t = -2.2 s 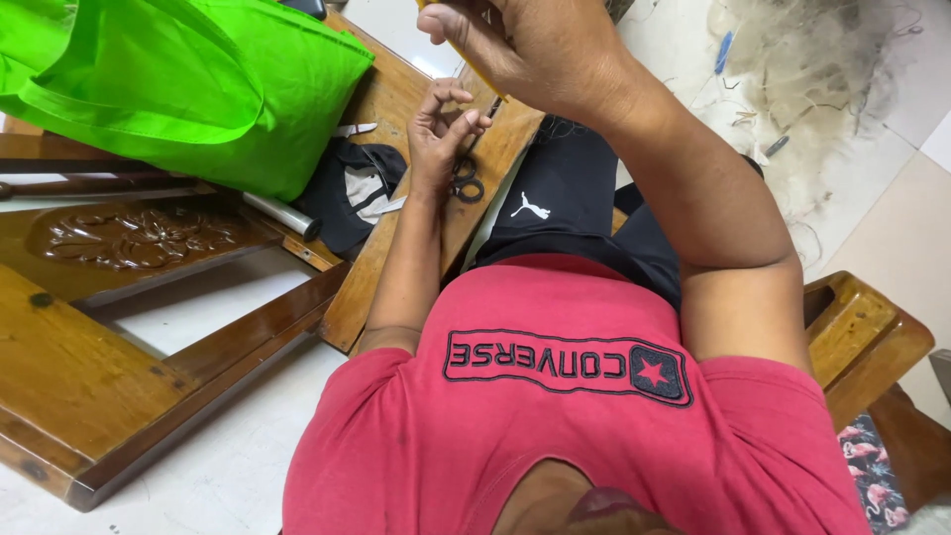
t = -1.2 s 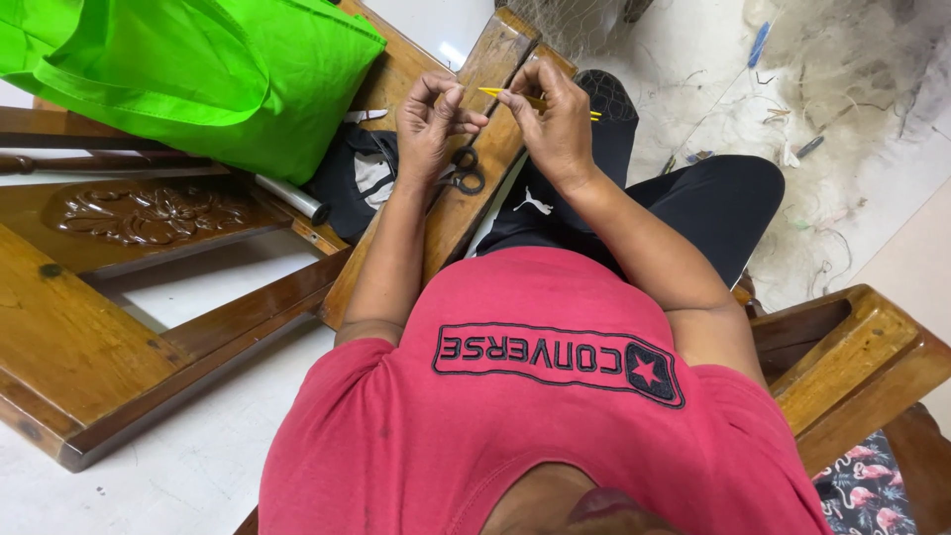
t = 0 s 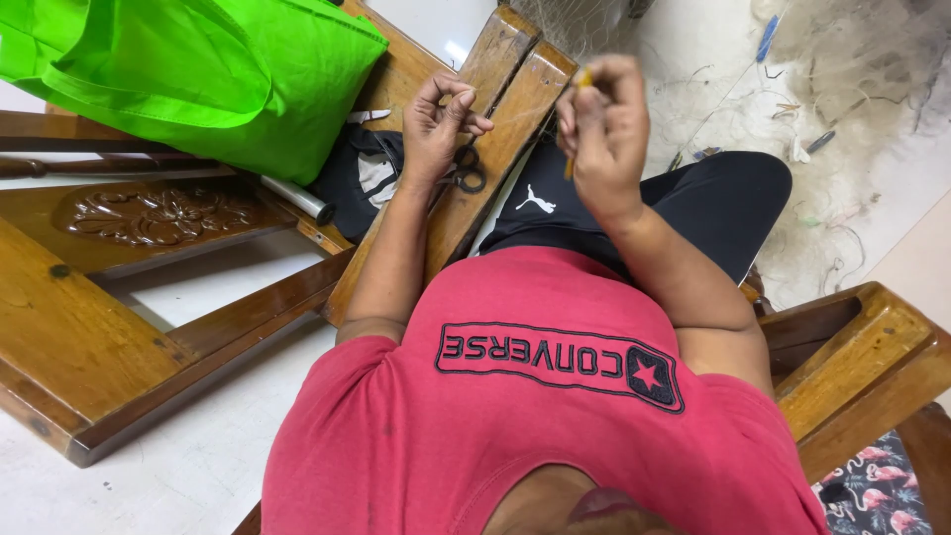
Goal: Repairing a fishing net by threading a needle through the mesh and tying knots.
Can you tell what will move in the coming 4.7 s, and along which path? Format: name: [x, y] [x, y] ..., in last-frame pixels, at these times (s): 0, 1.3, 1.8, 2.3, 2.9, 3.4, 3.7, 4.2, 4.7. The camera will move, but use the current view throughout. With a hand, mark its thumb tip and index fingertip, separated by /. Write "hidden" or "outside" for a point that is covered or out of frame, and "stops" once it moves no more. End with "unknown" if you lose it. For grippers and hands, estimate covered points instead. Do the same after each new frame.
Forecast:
yellow netting needle: [576, 122] [519, 177] [532, 180] [553, 97] [541, 106] [530, 111] [504, 114] [521, 170] [546, 169]
clear nylon fishing net: [556, 71] [552, 86] [549, 80] [538, 70] [535, 71] [534, 73] [537, 73] [543, 84] [549, 85]
left hand: [471, 93]/[467, 95] [462, 93]/[463, 95] [457, 95]/[460, 96] [469, 127]/[467, 112] [460, 109]/[456, 107] [459, 110]/[455, 109] [462, 114]/[458, 109] [469, 111]/[463, 109] [469, 105]/[474, 95]
right hand: [574, 92]/[574, 88] [488, 173]/[480, 174] [485, 182]/[476, 183] [514, 102]/[502, 106] [494, 100]/[486, 79] [492, 102]/[489, 81] [472, 117]/[465, 96] [524, 171]/[525, 165] [517, 174]/[513, 159]

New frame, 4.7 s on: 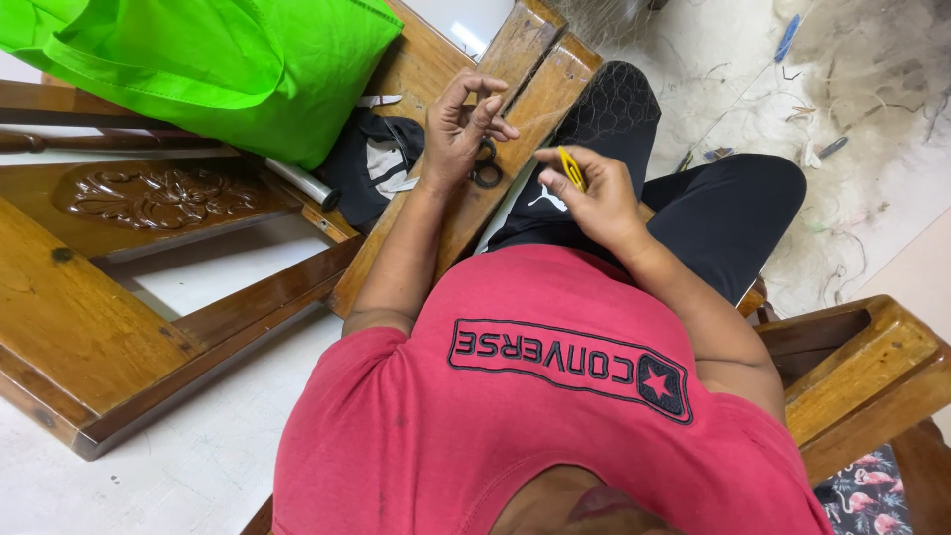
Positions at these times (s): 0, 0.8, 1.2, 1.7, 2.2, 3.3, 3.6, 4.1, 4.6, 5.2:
yellow netting needle: [572, 169] [539, 178] [538, 141] [543, 112] [540, 117] [560, 137] [571, 137] [563, 160] [569, 158] [569, 130]
clear nylon fishing net: [582, 83] [581, 76] [574, 72] stops
left hand: [497, 100]/[502, 89] [501, 112]/[496, 67] [494, 113]/[493, 68] [486, 112]/[490, 71] [489, 118]/[499, 76] [481, 118]/[491, 75] [476, 121]/[486, 75] [475, 127]/[485, 76] [485, 135]/[499, 80] [510, 118]/[504, 102]
right hand: [542, 173]/[538, 158] [516, 181]/[499, 165] [526, 148]/[507, 122] [524, 112]/[528, 104] [498, 120]/[513, 113] [535, 141]/[531, 120] [542, 144]/[543, 118] [537, 153]/[528, 147] [537, 152]/[531, 156] [531, 123]/[525, 124]

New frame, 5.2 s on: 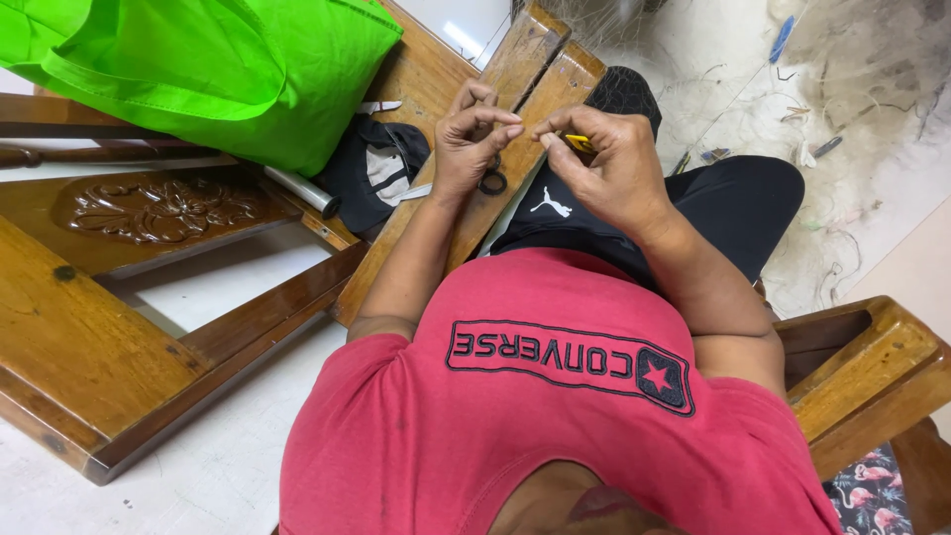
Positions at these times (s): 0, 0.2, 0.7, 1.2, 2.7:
yellow netting needle: [582, 143] [595, 131] [590, 120] [572, 116] [580, 151]
left hand: [519, 129]/[513, 113] [501, 108]/[499, 110] [493, 109]/[492, 113] [500, 114]/[497, 117] [526, 97]/[526, 107]
right hand: [544, 136]/[538, 137] [542, 143]/[531, 94] [546, 109]/[539, 86] [533, 116]/[540, 101] [523, 152]/[518, 138]

